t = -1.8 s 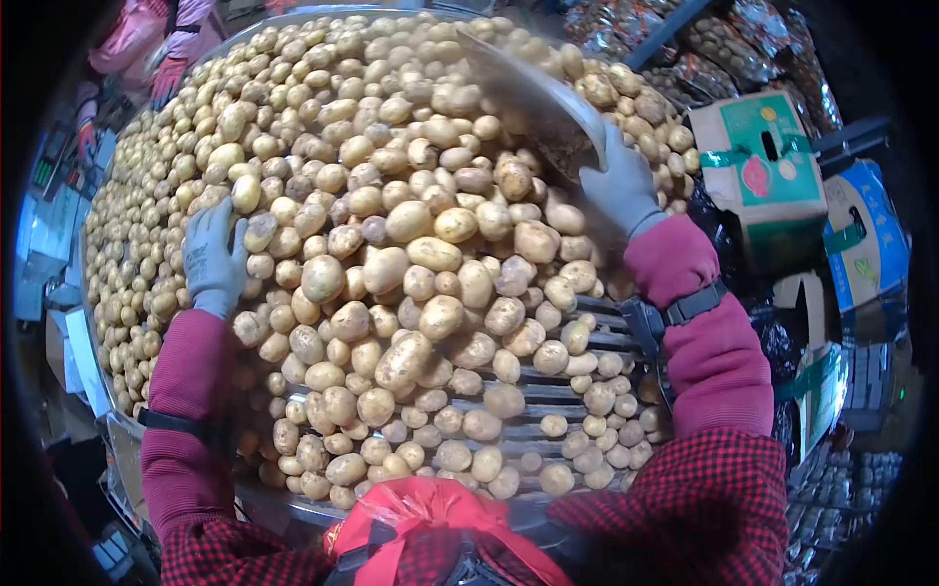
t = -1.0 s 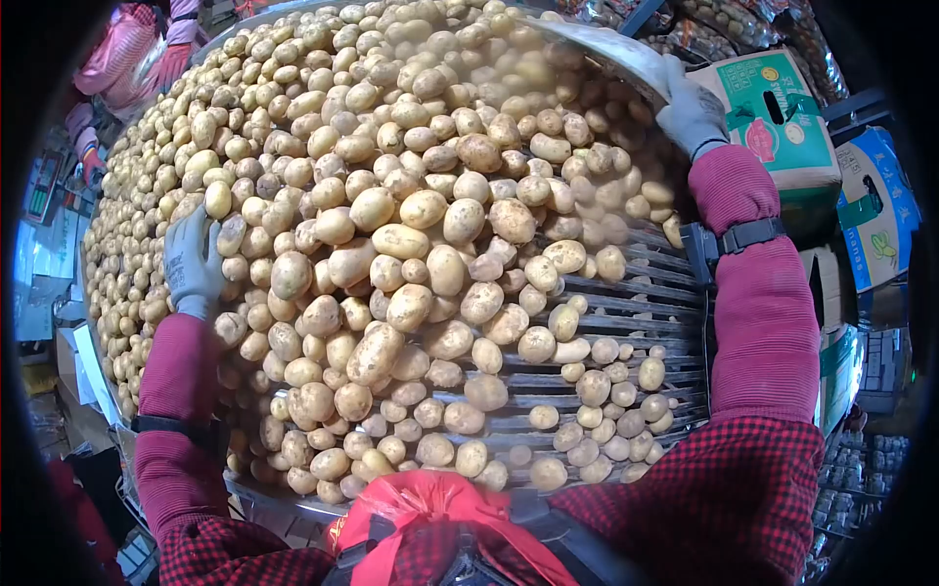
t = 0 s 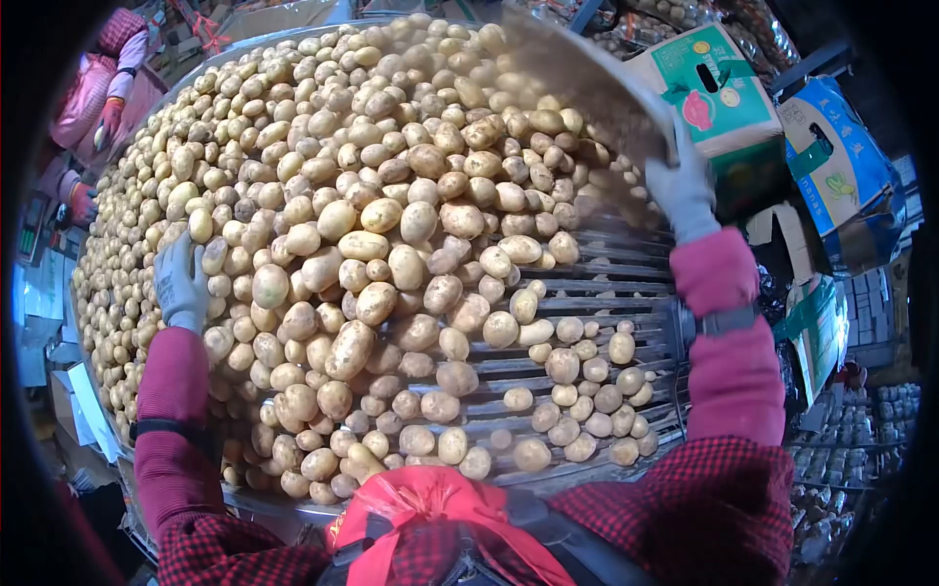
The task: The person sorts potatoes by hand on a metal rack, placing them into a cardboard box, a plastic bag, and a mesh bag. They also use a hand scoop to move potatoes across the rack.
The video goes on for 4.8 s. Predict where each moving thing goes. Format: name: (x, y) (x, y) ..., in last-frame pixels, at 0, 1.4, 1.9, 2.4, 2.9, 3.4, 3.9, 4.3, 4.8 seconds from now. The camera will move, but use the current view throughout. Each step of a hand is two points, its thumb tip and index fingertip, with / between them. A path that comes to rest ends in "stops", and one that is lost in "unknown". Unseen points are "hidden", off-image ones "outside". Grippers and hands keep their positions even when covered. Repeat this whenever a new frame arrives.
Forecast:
metal hand scoop: (594, 95) (644, 245) (659, 262) stops
pair of round potatoes, one greenish: (270, 286) (270, 286) (270, 286) (270, 286) (271, 281) (239, 304) (305, 230) (345, 204) (335, 220)
left hand: (197, 250)/(188, 231) (194, 248)/(186, 230) (197, 247)/(190, 230) (196, 241)/(187, 224) (280, 297)/(261, 260) (242, 320)/(224, 280) (313, 240)/(314, 225) (331, 245)/(339, 217) (327, 243)/(334, 218)
right hand: (649, 156)/(667, 107) (667, 300)/(652, 302) (669, 292)/(682, 273) (413, 264)/(398, 240) (429, 256)/(411, 234) (395, 290)/(373, 273) stops

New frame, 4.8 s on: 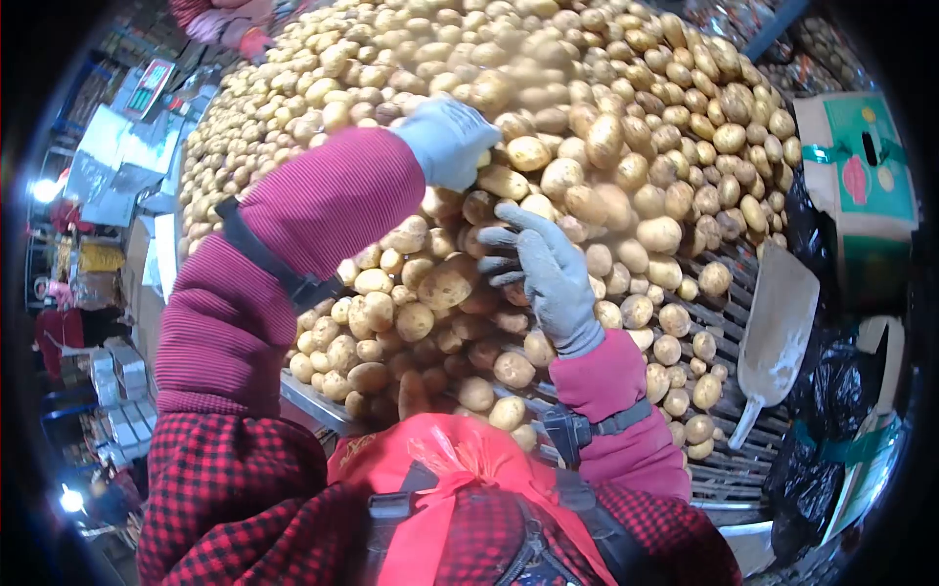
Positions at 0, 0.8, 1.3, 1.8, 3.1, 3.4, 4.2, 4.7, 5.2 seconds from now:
pair of round potatoes, one greenish: (478, 149) (235, 416) (288, 448) (197, 454) hidden hidden hidden hidden hidden
small yellow potato: hidden hidden hidden hidden hidden hidden hidden (385, 159) (416, 143)
oval tan potato: hidden hidden hidden hidden hidden hidden hidden (549, 261) (519, 290)
left hand: (463, 167)/(479, 145) (196, 432)/(204, 404) (253, 466)/(255, 443) (187, 468)/(191, 461) (293, 354)/(267, 331) (296, 351)/(271, 325) (294, 351)/(271, 325) (292, 349)/(268, 324) (449, 171)/(447, 139)
right hand: (527, 235)/(502, 213) (510, 247)/(505, 204) (503, 237)/(511, 195) (511, 223)/(529, 183) (651, 242)/(679, 213) (493, 263)/(525, 194) (367, 170)/(353, 124) (529, 248)/(547, 199) (509, 272)/(512, 226)

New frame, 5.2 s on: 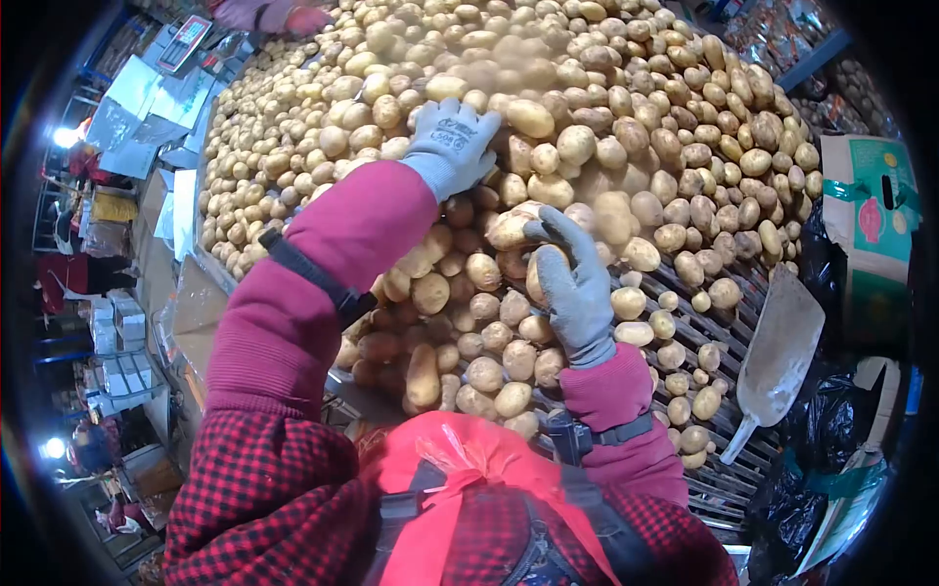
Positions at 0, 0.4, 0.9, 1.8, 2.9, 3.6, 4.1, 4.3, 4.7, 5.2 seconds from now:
small yellow potato: (458, 123) (429, 133) (288, 323) (285, 488) hidden hidden hidden hidden hidden hidden
large spotted potato paired with a smaller potato: (405, 249) (405, 249) (405, 249) (405, 249) (405, 249) (391, 243) (377, 316) (353, 352) (305, 395) (249, 494)
oval tan potato: (544, 275) (540, 271) (523, 260) (517, 259) (532, 250) (532, 253) (397, 300) (382, 316) hidden hidden
left hand: (486, 154)/(489, 123) (447, 122)/(451, 115) (261, 309)/(277, 286) (282, 487)/(283, 475) (345, 252)/(339, 218) (381, 271)/(395, 220) (348, 326)/(389, 295) (306, 364)/(365, 321) (286, 413)/(308, 405) (243, 505)/(241, 486)
right hand: (537, 256)/(545, 213) (541, 244)/(544, 207) (531, 243)/(531, 199) (499, 237)/(518, 194) (538, 217)/(539, 189) (539, 218)/(539, 191) (390, 255)/(372, 228) (362, 299)/(347, 259) (395, 284)/(392, 248) (422, 272)/(423, 239)

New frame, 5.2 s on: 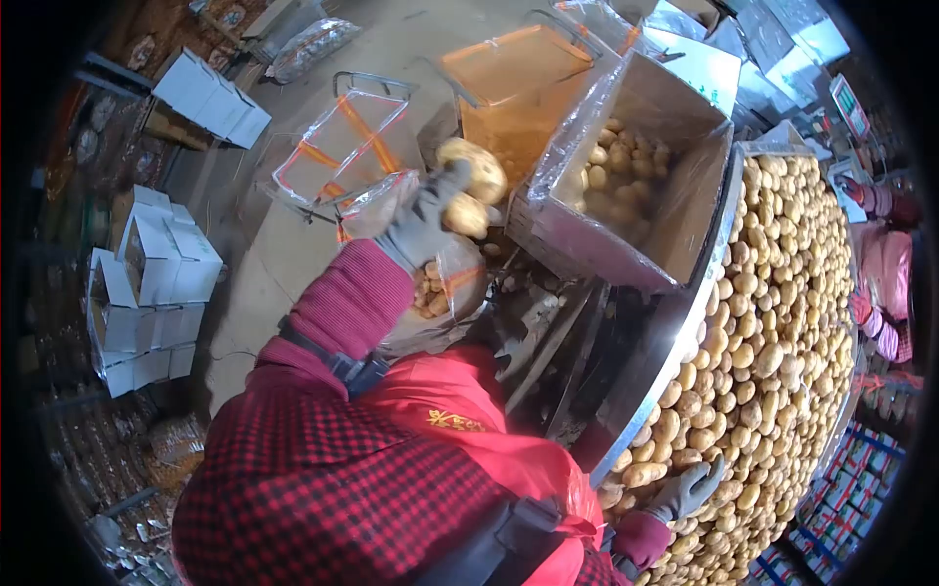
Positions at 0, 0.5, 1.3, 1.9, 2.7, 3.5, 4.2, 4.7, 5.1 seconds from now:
large spotted potato paired with a smaller potato: (469, 185) (351, 130) hidden hidden hidden hidden hidden hidden hidden
oval tan potato: hidden hidden hidden (707, 542) (735, 518) (745, 512) (744, 514) (737, 509) (734, 501)
green-tinged potato paired with a yellow potato: hidden hidden hidden hidden hidden hidden (814, 376) (809, 422) (730, 382)
left hand: (467, 188)/(486, 173) (340, 126)/(336, 120) (732, 447)/(765, 441) (762, 379)/(782, 369) (747, 395)/(775, 384) (813, 447)/(835, 428) (813, 396)/(817, 373) (835, 419)/(814, 422) (744, 396)/(742, 376)
right hand: (708, 465)/(721, 458) (708, 465)/(719, 456) (710, 481)/(726, 475) (699, 538)/(710, 539) (748, 518)/(749, 520) (760, 511)/(768, 489) (755, 513)/(767, 490) (757, 513)/(768, 489) (760, 505)/(769, 478)

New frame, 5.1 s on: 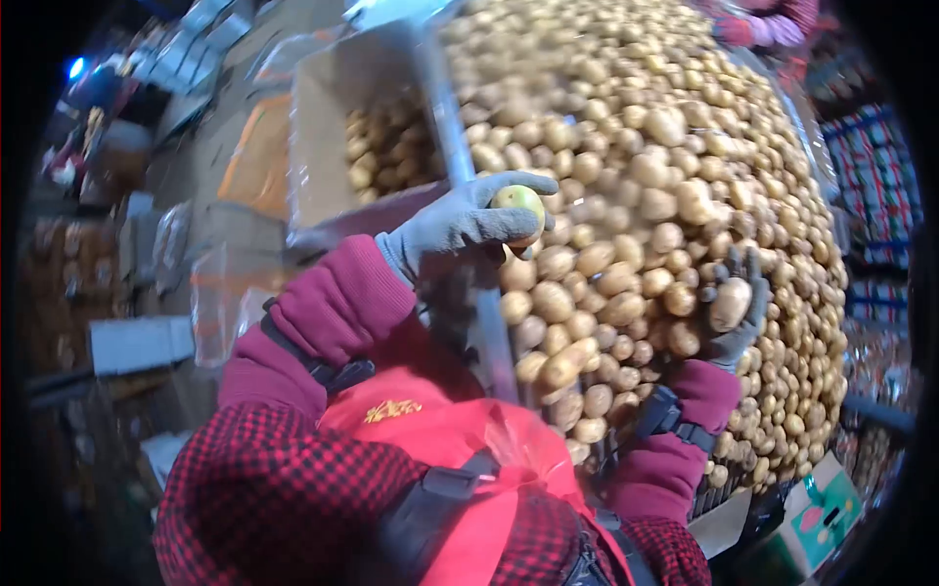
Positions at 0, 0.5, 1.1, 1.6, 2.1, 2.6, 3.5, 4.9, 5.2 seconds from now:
oval tan potato: (729, 305) (732, 293) (732, 278) (727, 279) (740, 273) (462, 315) (398, 337) (309, 358) (329, 359)
green-tinged potato paired with a yellow potato: (516, 215) (323, 364) (301, 376) (293, 369) (179, 322) hidden hidden hidden hidden
left hand: (529, 215)/(546, 193) (314, 349)/(331, 337) (284, 365)/(295, 356) (277, 359)/(289, 351) (184, 315)/(177, 318) (391, 363)/(354, 291) (397, 363)/(377, 302) (297, 369)/(312, 347) (307, 359)/(333, 349)
right hand: (764, 285)/(748, 247) (757, 271)/(742, 242) (714, 275)/(743, 241) (725, 269)/(731, 235) (764, 252)/(751, 235) (460, 278)/(443, 256) (402, 342)/(399, 312) (417, 333)/(408, 319) (420, 331)/(406, 320)

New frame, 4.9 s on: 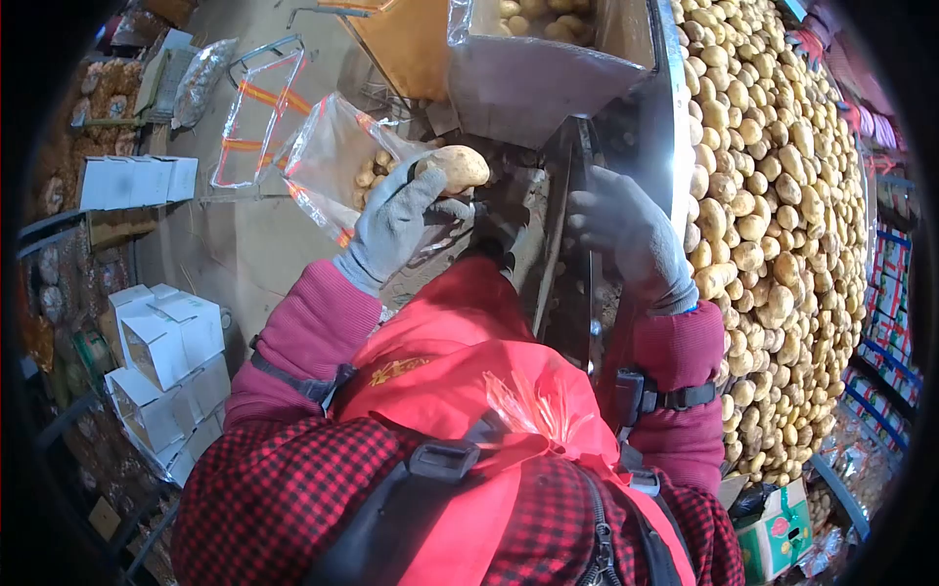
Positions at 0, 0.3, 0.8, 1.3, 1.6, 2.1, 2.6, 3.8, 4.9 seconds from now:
oval tan potato: (453, 168) (470, 182) (503, 189) (589, 5) hidden hidden hidden hidden hidden
left hand: (435, 175)/(456, 158) (443, 171)/(474, 174) (494, 182)/(507, 173) (594, 35)/outside (406, 128)/(408, 78) (210, 167)/(204, 152) (215, 166)/(210, 153) (252, 225)/(254, 216) (253, 222)/(255, 217)
right hand: (632, 184)/(594, 172) (624, 186)/(595, 171) (627, 179)/(594, 170) (618, 183)/(588, 177) (618, 180)/(593, 172) (340, 68)/(363, 53) (238, 77)/(248, 78) (292, 153)/(297, 150) (312, 139)/(318, 137)

